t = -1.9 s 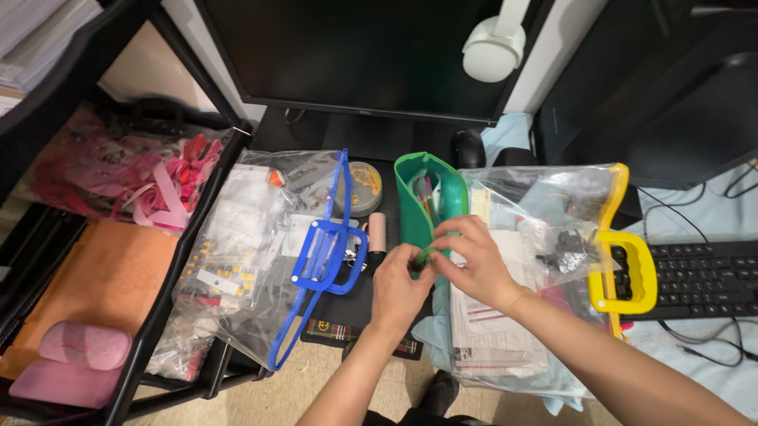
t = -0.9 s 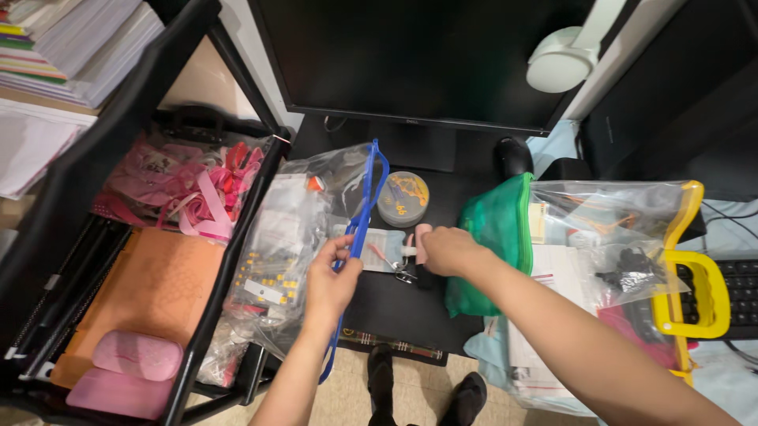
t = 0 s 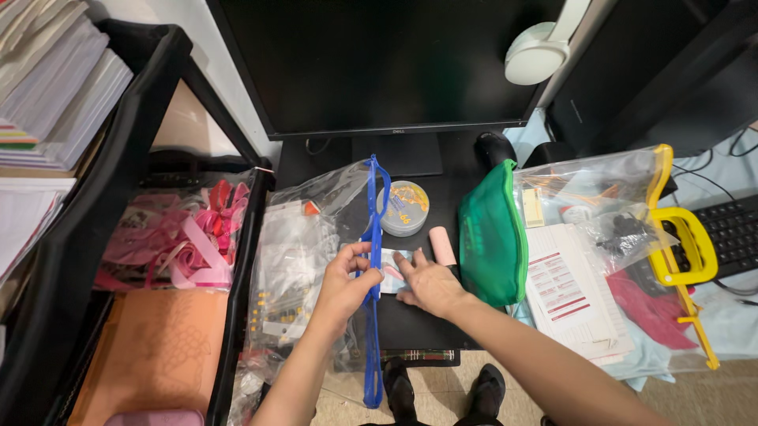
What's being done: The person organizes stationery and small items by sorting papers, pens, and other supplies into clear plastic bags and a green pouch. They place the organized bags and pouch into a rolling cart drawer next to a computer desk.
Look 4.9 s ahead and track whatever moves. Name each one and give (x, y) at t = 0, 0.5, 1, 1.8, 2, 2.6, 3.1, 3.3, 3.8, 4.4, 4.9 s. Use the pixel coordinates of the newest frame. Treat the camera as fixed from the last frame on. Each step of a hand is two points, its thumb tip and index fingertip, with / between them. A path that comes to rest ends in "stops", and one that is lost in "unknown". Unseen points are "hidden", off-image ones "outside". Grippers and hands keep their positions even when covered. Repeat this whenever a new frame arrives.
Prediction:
clear bag with blue handles: (314, 272) (317, 275) (327, 281) stops
round clear jar with gold-patterned lid: (403, 207) (403, 207) (403, 207) (427, 204) (439, 191) (186, 378) (177, 366) (180, 359) (175, 369) stops
light blue spouted sachet: (394, 270) (416, 263) (537, 192) (541, 186) (531, 150) (342, 328) (203, 371) (203, 364) (202, 384) (280, 337) (288, 365)
pink-handled tool and metal clippers: (431, 251) (439, 241) (542, 157) (559, 160) (581, 98) (389, 201) (317, 244) (314, 255) (305, 270) (437, 229) (439, 256)
pink tube with black cap: (443, 250) (443, 250) (443, 250) (443, 250) (443, 250) (443, 250) (443, 250) (443, 250) (443, 250) (443, 250) (431, 238)
left hand: (380, 274)/(375, 248) (390, 274)/(381, 250) (437, 265)/(439, 244) (431, 230)/(415, 172) (460, 211)/(429, 143) (227, 366)/(129, 392) (224, 364)/(143, 356) (219, 361)/(162, 347) (269, 335)/(237, 305) (316, 299)/(320, 286) (318, 314)/(321, 302)
right hand: (400, 297)/(396, 252) (440, 252)/(439, 231) (534, 172)/(530, 148) (545, 173)/(541, 157) (559, 114)/(553, 97) (380, 200)/(368, 189) (318, 247)/(310, 236) (314, 254)/(307, 245) (305, 271)/(296, 262) (436, 229)/(445, 223) (426, 248)/(443, 226)

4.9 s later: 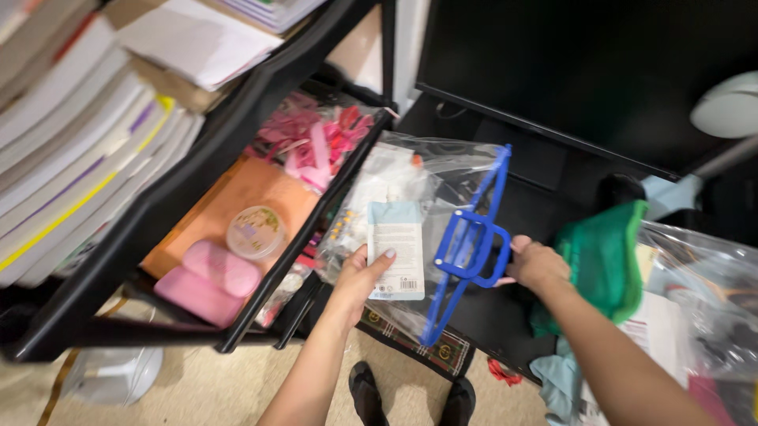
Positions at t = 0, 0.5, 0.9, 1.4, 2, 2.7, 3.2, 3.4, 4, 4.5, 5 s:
light blue spouted sachet: (396, 248) (368, 313) (298, 291) (208, 220) (207, 207) (207, 192) (209, 201) stops
pink-handled tool and metal clippers: (514, 275) (534, 211) (438, 223) (351, 189) (300, 179) (297, 175) (292, 175) (304, 156) (315, 145) (301, 164) (295, 190)
pink tube with black cap: (520, 251) (527, 204) (423, 224) (337, 194) (294, 174) (291, 175) (279, 187) hidden hidden hidden hidden
left hand: (392, 253)/(396, 247) (364, 281)/(370, 276) (310, 263)/(296, 248) (197, 205)/(192, 203) (164, 192)/(155, 194) (198, 199)/(190, 203) (271, 173)/(281, 178) (226, 165)/(221, 162) (228, 156)/(216, 160) (270, 150)/(277, 160) (274, 185)/(280, 187)
right hand: (503, 261)/(531, 252) (522, 192)/(519, 204) (429, 200)/(414, 213) (347, 179)/(335, 189) (288, 165)/(286, 170) (286, 162)/(280, 168) (290, 156)/(285, 165) (302, 142)/(293, 156) (313, 128)/(304, 147) (302, 143)/(293, 151) (287, 213)/(285, 209)

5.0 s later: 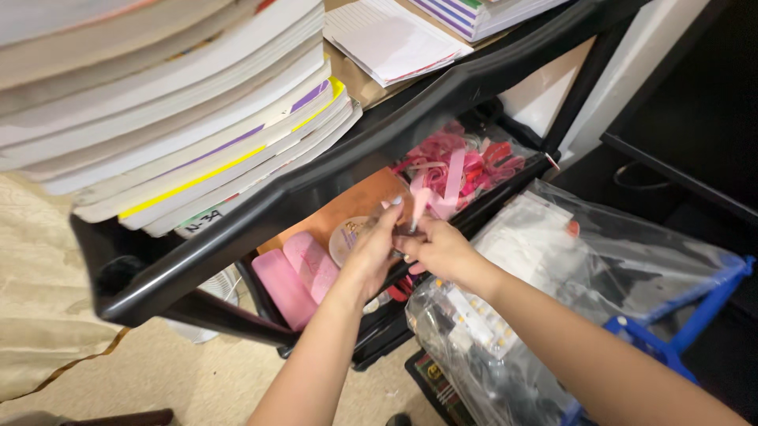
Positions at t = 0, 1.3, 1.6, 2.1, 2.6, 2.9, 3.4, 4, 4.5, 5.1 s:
clear bag with blue handles: (557, 308) (557, 308) (523, 319) (504, 272) (542, 290) (556, 323) (558, 347) (543, 329) (543, 329) (560, 338)
pink-handled tool and metal clippers: (415, 219) (398, 231) stops
left hand: (398, 208)/(398, 209) (389, 292)/(382, 244) (525, 350)/(531, 311) (542, 325)/(552, 321) (591, 316)/(575, 291) (611, 264)/(601, 268) outside/(644, 418) outside outside (741, 423)/(708, 419)
right hand: (398, 240)/(396, 233) (449, 251)/(448, 239) (650, 317)/(648, 301) outside (696, 293)/(692, 260) (729, 327)/(754, 281) outside outside outside outside

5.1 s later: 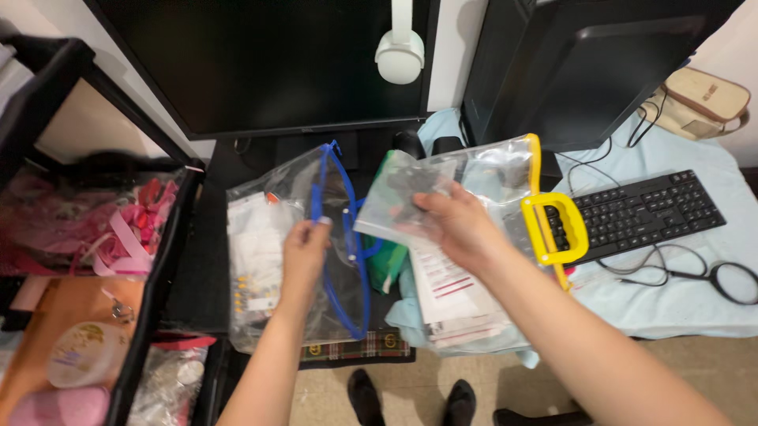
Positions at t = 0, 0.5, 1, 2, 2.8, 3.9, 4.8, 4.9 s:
clear bag with yellow handles: (480, 243) (480, 243) (487, 246) (420, 232) (477, 266) (376, 272) stops
small clear bag of black clips: (405, 199) (322, 238) (323, 195) stops
white tube with orange cap: hidden hidden hidden (504, 232) (576, 132) (142, 294) (28, 340) (28, 359)
left hand: (327, 220)/(328, 229) (289, 234)/(292, 232) (403, 258)/(400, 228) (400, 210)/(397, 184) (537, 257)/(518, 230) (186, 312)/(191, 303) (70, 345)/(32, 358) (61, 353)/(7, 381)
right hand: (421, 200)/(418, 180) (317, 247)/(329, 225) (553, 269)/(568, 276) (488, 216)/(491, 211) (574, 153)/(576, 131) (178, 251)/(188, 244) (129, 282)/(142, 265) (136, 283)/(152, 266)

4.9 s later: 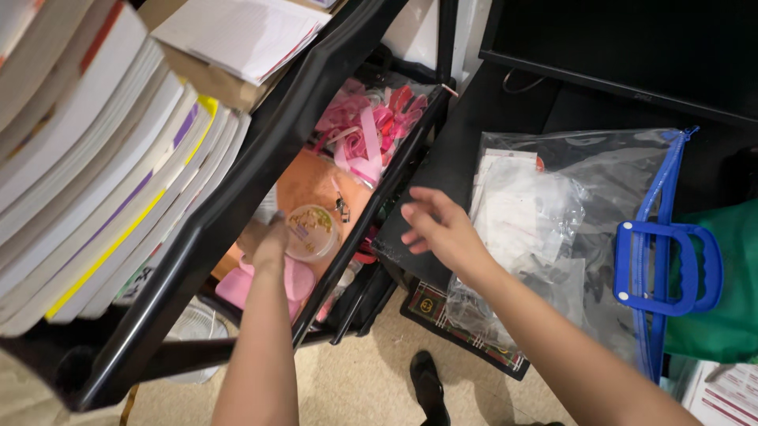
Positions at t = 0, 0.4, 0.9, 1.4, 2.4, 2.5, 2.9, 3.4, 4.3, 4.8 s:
clear bag with yellow handles: (722, 396) (722, 396) (722, 396) (722, 396) (722, 396) (722, 396) outside outside outside outside
white tube with orange cap: (265, 207) (270, 194) (294, 196) (292, 202) (258, 204) stops
left hand: (283, 215)/(240, 212) (276, 217)/(245, 206) (273, 214)/(275, 200) (273, 221)/(269, 209) (375, 172)/(353, 136) (454, 185)/(434, 144) outside outside outside outside
right hand: (408, 209)/(411, 193) (439, 210)/(435, 207) (438, 210)/(432, 212) (440, 210)/(434, 214) (526, 221)/(510, 217) (608, 241)/(586, 230) outside outside outside outside

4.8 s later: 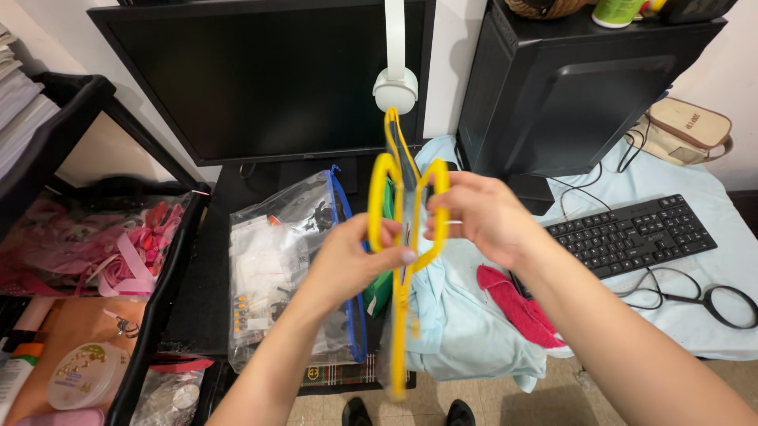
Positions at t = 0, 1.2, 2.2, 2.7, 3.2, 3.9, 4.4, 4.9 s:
clear bag with blue handles: (290, 272) (290, 272) (290, 272) (294, 268) (243, 262) (126, 269) (309, 268) (316, 263)
clear bag with yellow handles: (400, 260) (450, 216) (446, 219) (459, 223) (444, 234) (359, 270) (363, 275) (363, 275)
left hand: (410, 255)/(395, 238) (473, 197)/(477, 179) (379, 112)/(375, 112) (368, 301)/(354, 265) (213, 260)/(202, 252) (61, 254)/(53, 228) (303, 263)/(299, 242) (334, 261)/(323, 235)
right hand: (442, 194)/(429, 183) (480, 205)/(508, 168) (527, 242)/(522, 202) (484, 227)/(473, 176) (455, 217)/(430, 182) (291, 271)/(298, 253) (364, 202)/(365, 199) (358, 164)/(336, 141)

